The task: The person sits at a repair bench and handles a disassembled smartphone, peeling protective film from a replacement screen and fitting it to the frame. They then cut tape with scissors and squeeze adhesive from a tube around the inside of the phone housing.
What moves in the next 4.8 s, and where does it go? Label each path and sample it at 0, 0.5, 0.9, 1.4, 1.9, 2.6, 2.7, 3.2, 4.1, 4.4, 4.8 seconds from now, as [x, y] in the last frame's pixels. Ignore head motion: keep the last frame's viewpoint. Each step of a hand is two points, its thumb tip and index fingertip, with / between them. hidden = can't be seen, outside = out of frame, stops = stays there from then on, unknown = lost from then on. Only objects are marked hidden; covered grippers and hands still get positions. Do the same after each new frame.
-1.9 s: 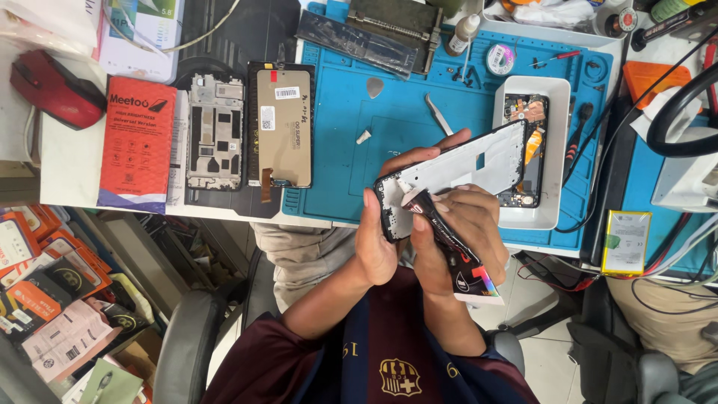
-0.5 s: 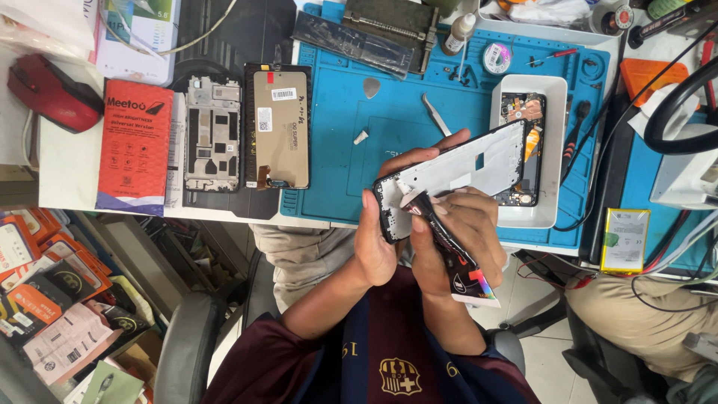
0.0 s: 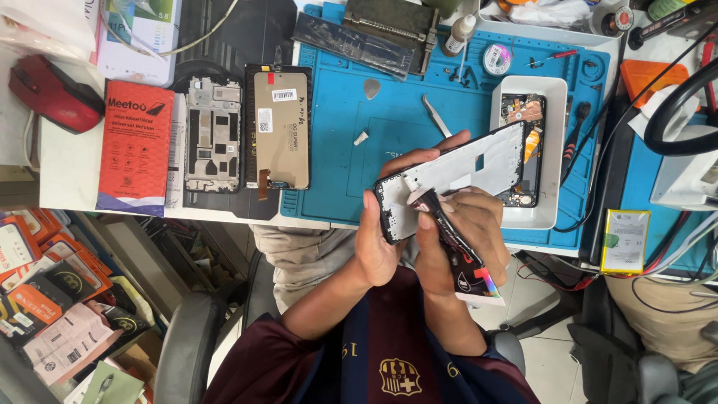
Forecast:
black adhesive tube: [460, 244] [461, 244] [463, 241] [462, 244] [465, 243] [467, 241] [471, 238] [468, 240] [472, 240] [474, 240] [481, 237]
right hand: [419, 213]/[442, 206] [423, 213]/[444, 206] [426, 212]/[447, 205] [427, 212]/[448, 206] [432, 210]/[453, 204] [435, 207]/[454, 202] [437, 207]/[456, 201] [435, 207]/[456, 203] [439, 207]/[459, 203] [441, 206]/[461, 202] [445, 203]/[466, 201]

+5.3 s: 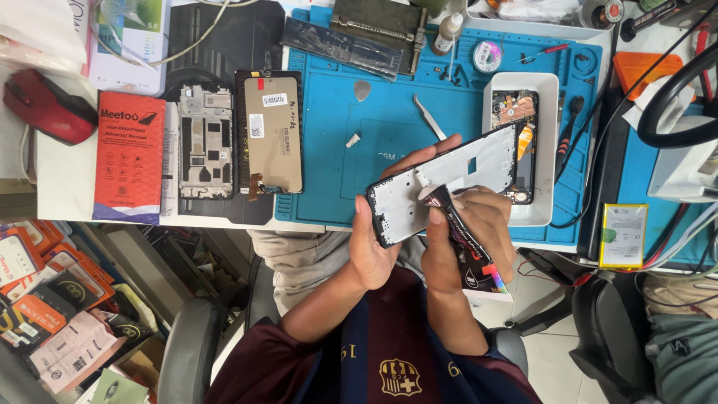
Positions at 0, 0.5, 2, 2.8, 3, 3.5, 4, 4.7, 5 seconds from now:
left hand: [353, 194]/[431, 156] [351, 196]/[429, 155] [348, 196]/[427, 157] [343, 196]/[424, 154] [341, 196]/[423, 156] stops
right hand: [434, 206]/[453, 204] [439, 204]/[459, 200] [442, 204]/[461, 201] [442, 205]/[462, 203] [442, 203]/[461, 202] [438, 207]/[458, 205] [441, 204]/[461, 203] [448, 203]/[467, 203] [448, 203]/[467, 204]

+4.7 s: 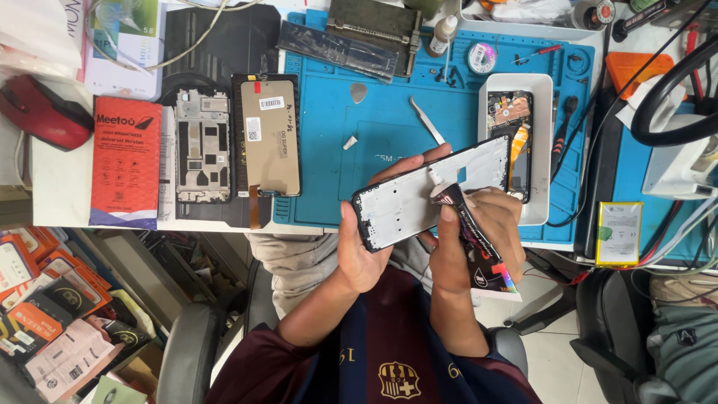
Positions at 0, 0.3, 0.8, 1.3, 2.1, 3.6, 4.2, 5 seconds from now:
black adhesive tube: [477, 238] [477, 238] [484, 234] [481, 236] [487, 234] [493, 233] stops
right hand: [446, 204]/[464, 203] [446, 204]/[465, 204] [450, 200]/[471, 202] [451, 201]/[471, 201] [454, 200]/[474, 201] [463, 199]/[483, 200] [463, 199]/[484, 201] [467, 200]/[489, 200]

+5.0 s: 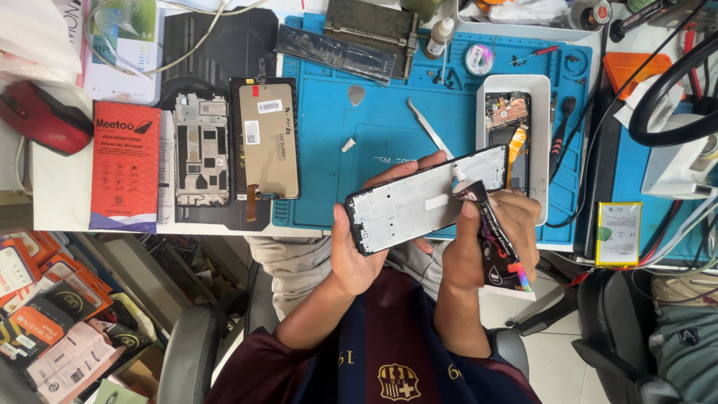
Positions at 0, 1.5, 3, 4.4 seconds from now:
black adhesive tube: [494, 236] [498, 233] [502, 235] [507, 231]
right hand: [465, 201]/[487, 201] [470, 199]/[490, 201] [476, 201]/[497, 202] [481, 200]/[497, 201]

